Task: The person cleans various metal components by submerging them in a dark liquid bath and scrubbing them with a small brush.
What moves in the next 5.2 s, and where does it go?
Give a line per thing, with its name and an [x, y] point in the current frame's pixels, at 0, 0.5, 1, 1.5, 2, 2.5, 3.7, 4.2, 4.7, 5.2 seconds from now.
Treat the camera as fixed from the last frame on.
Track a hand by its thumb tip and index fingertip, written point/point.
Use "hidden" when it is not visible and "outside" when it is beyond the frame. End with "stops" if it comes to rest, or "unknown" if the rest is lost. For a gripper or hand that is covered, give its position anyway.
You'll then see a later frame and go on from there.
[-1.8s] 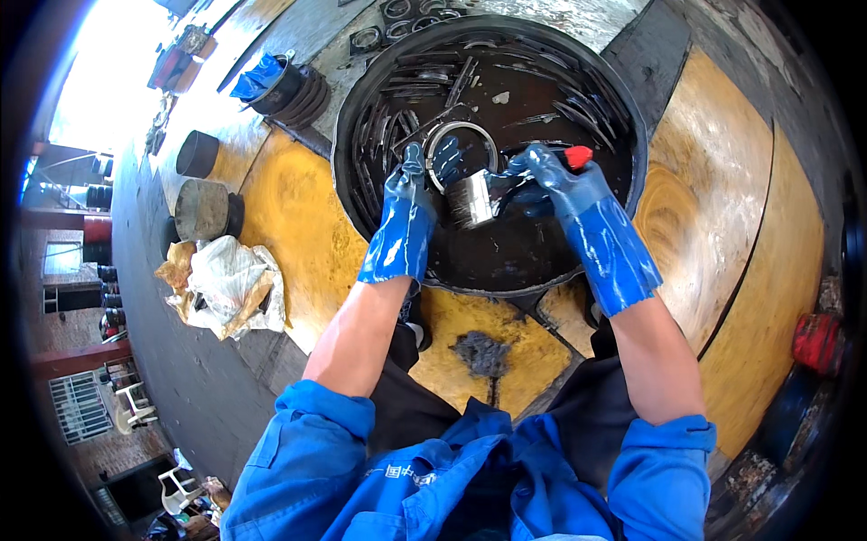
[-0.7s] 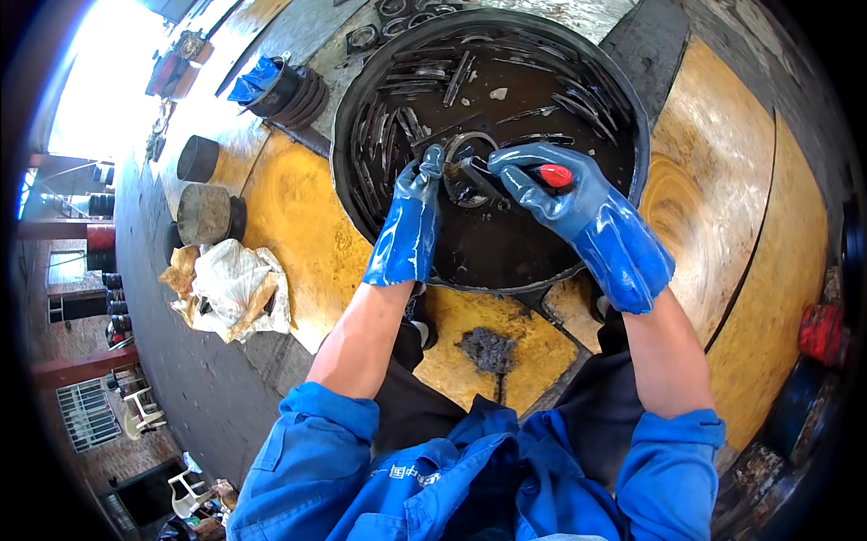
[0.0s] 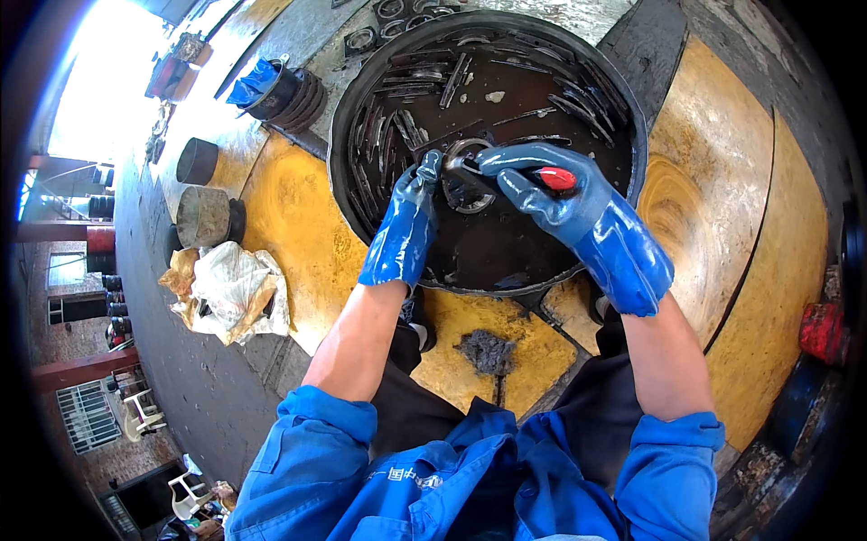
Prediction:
red-tipped paint brush: [501, 174] [518, 178] [498, 198] [533, 174] [535, 182] [533, 187] [562, 185] [570, 177] [612, 147] [612, 143]
square metal plate with ring: [466, 173] [465, 184] [469, 208] [470, 191] [458, 160] [462, 160] outside outside stops
left hand: [431, 160]/[443, 173] [420, 165]/[443, 169] [442, 188]/[467, 193] [435, 173]/[446, 177] [420, 142]/[431, 146] [414, 135]/[432, 146] [433, 82]/[441, 82] [533, 219]/[510, 199] [551, 218]/[524, 205] [523, 221]/[509, 211]
right hand: [501, 184]/[491, 165] [510, 170]/[506, 160] [487, 191]/[482, 185] [527, 162]/[525, 154] [525, 173]/[525, 163] [524, 177]/[521, 166] [545, 188]/[545, 180] [561, 177]/[562, 173] [601, 147]/[601, 144] [601, 141]/[599, 140]

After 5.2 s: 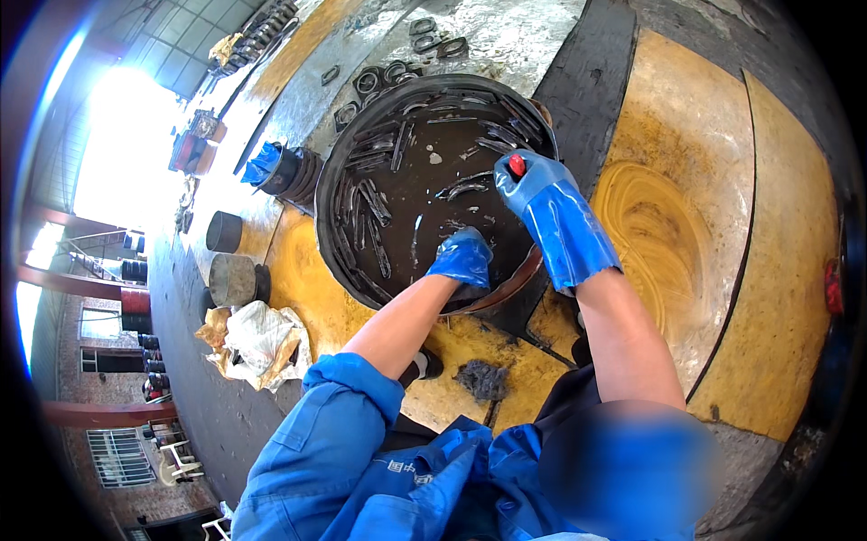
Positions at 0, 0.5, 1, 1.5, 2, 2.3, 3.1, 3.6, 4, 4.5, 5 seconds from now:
red-tipped paint brush: [516, 166] [519, 167] [513, 168] [516, 162] [475, 219] [468, 239] [464, 274] [484, 237] [478, 244] [475, 256] [478, 243]
square metal plate with ring: hidden hidden hidden hidden [414, 240] [427, 245] [445, 251] [458, 244] [449, 246] [459, 236] [443, 247]
left hand: [485, 254]/[475, 248] [485, 263]/[478, 249] [470, 247]/[467, 247] [462, 249]/[457, 240] [431, 255]/[409, 245] [437, 258]/[419, 253] [447, 257]/[444, 250] [457, 290]/[459, 275] [432, 306]/[444, 280] [463, 247]/[457, 248] [445, 252]/[442, 244]
right hand: [500, 168]/[507, 167] [505, 172]/[510, 165] [502, 174]/[504, 168] [501, 169]/[505, 164] [463, 203]/[477, 202] [455, 232]/[465, 238] [466, 274]/[462, 269] [475, 247]/[480, 245] [468, 257]/[469, 260] [469, 264]/[465, 254] [466, 257]/[468, 255]

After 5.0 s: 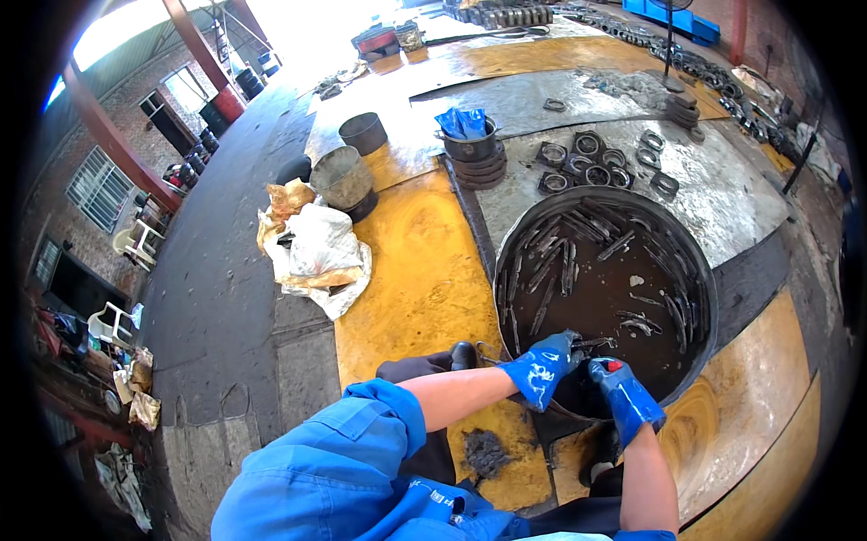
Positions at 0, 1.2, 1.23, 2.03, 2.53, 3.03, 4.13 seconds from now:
red-tipped paint brush: [606, 367] [612, 360] [612, 361] [588, 372] [609, 355] [596, 365] [598, 355]
square metal plate with ring: [583, 348] [580, 337] [581, 337] [579, 340] [572, 329] [592, 332] [585, 329]
left hand: [583, 354]/[581, 344] [572, 352]/[564, 341] [573, 352]/[566, 341] [574, 341]/[561, 337] [578, 327]/[570, 315] [584, 339]/[584, 324] [577, 344]/[589, 315]
right hand: [591, 369]/[588, 367] [594, 360]/[590, 357] [594, 361]/[590, 357] [587, 369]/[582, 360] [599, 354]/[596, 347] [588, 369]/[588, 355] [592, 356]/[591, 348]

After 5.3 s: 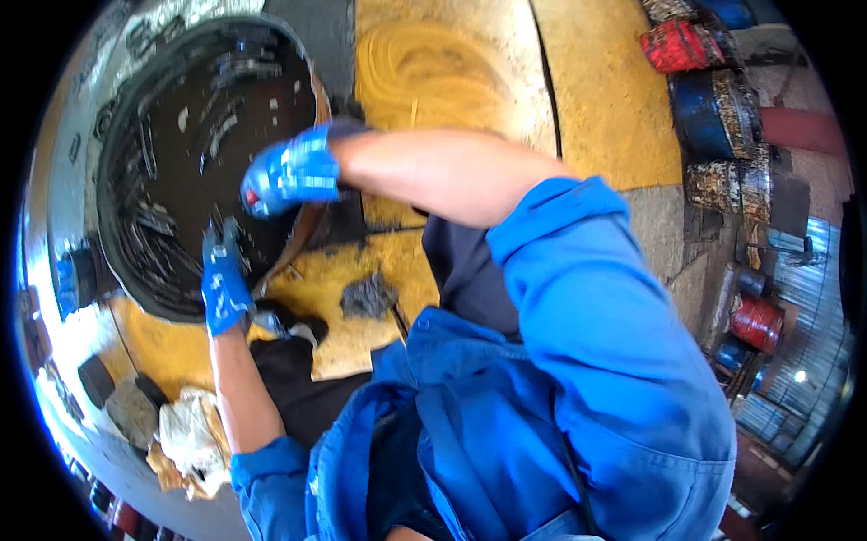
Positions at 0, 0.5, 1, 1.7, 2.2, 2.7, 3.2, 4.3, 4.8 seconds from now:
red-tipped paint brush: [252, 199] [253, 168] [237, 167] [269, 189] [291, 210] [265, 191] [285, 198] [280, 206] [268, 167]
square metal plate with ring: [224, 230] [220, 220] [209, 223] [245, 212] [256, 200] [254, 195] [245, 186] [249, 197] [245, 181]
left hand: [227, 234]/[222, 212] [236, 218]/[234, 209] [232, 257]/[218, 220] [244, 212]/[237, 210] [265, 205]/[264, 207] [266, 213]/[265, 213] [251, 194]/[253, 198] [256, 209]/[255, 209] [251, 193]/[237, 177]
right hand: [259, 212]/[258, 206] [257, 166]/[258, 162] [238, 179]/[248, 172] [259, 211]/[257, 211] [287, 205]/[274, 206] [264, 208]/[262, 205] [286, 202]/[264, 202] [279, 207]/[267, 206] [266, 180]/[260, 172]

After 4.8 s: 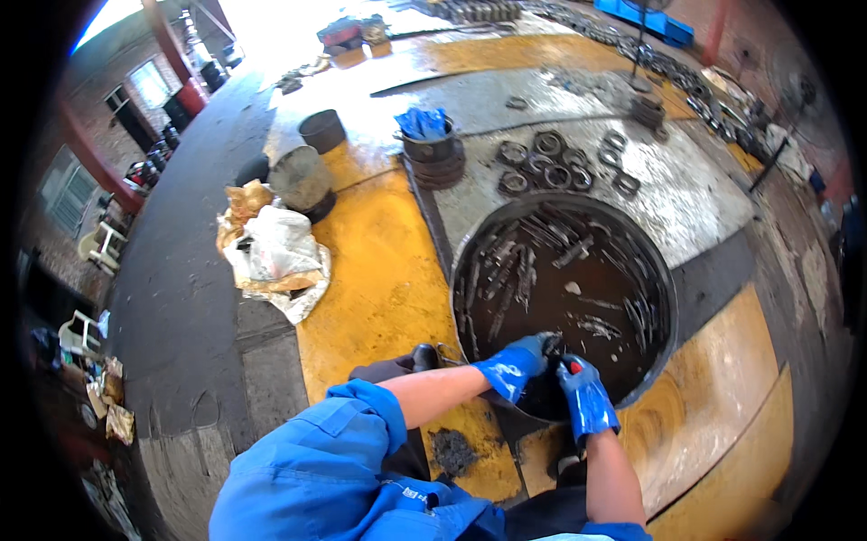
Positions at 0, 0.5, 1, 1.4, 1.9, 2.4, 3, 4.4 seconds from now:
red-tipped paint brush: [569, 364] [537, 387] [554, 366] [536, 375] [552, 364] [573, 345] [546, 369] [582, 329]
square metal plate with ring: [554, 346] [535, 345] [533, 344] [532, 344] [535, 345] [532, 328] [523, 338] [529, 339]
left hand: [547, 356]/[555, 337] [538, 352]/[537, 343] [529, 354]/[521, 338] [526, 356]/[520, 341] [529, 355]/[526, 343] [532, 338]/[524, 340] [527, 328]/[530, 348] [533, 326]/[530, 333]
right hand: [560, 367]/[562, 357] [542, 386]/[540, 371] [540, 366]/[539, 365] [538, 377]/[537, 366] [540, 367]/[540, 367] [573, 342]/[569, 344] [537, 365]/[537, 357] [604, 325]/[596, 322]

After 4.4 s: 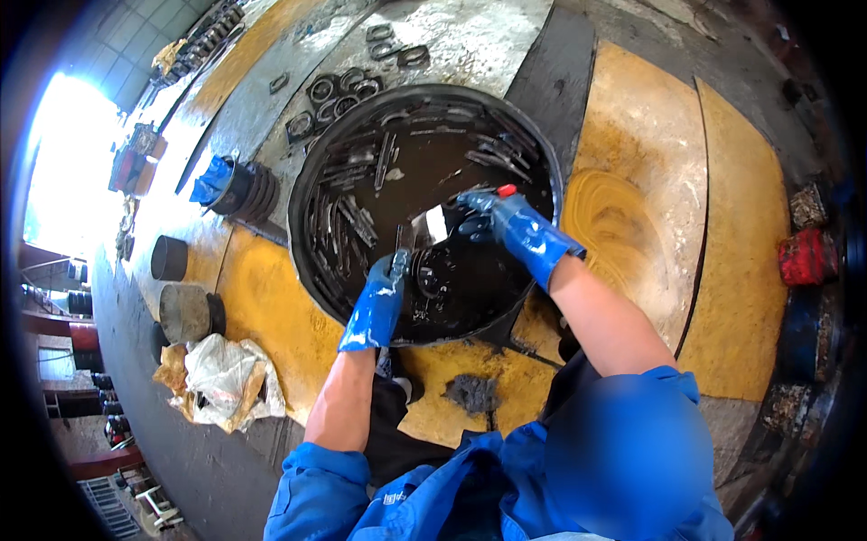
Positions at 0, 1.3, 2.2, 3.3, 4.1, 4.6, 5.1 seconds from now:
red-tipped paint brush: [454, 215] [448, 248] [459, 267] [498, 217] [476, 264] stops
square metal plate with ring: [417, 265] [391, 243] [426, 265] [422, 259] [446, 248] [449, 251] [440, 259]
left hand: [407, 254]/[416, 259] [367, 254]/[391, 254] [410, 250]/[443, 261] [411, 247]/[441, 264] [443, 256]/[451, 272] [447, 245]/[452, 263] [447, 298]/[439, 271]
right hand: [470, 194]/[463, 197] [459, 239]/[452, 236] [455, 270]/[444, 269] [496, 200]/[496, 202] [473, 273]/[465, 264] [481, 274]/[469, 266] [471, 280]/[466, 273]

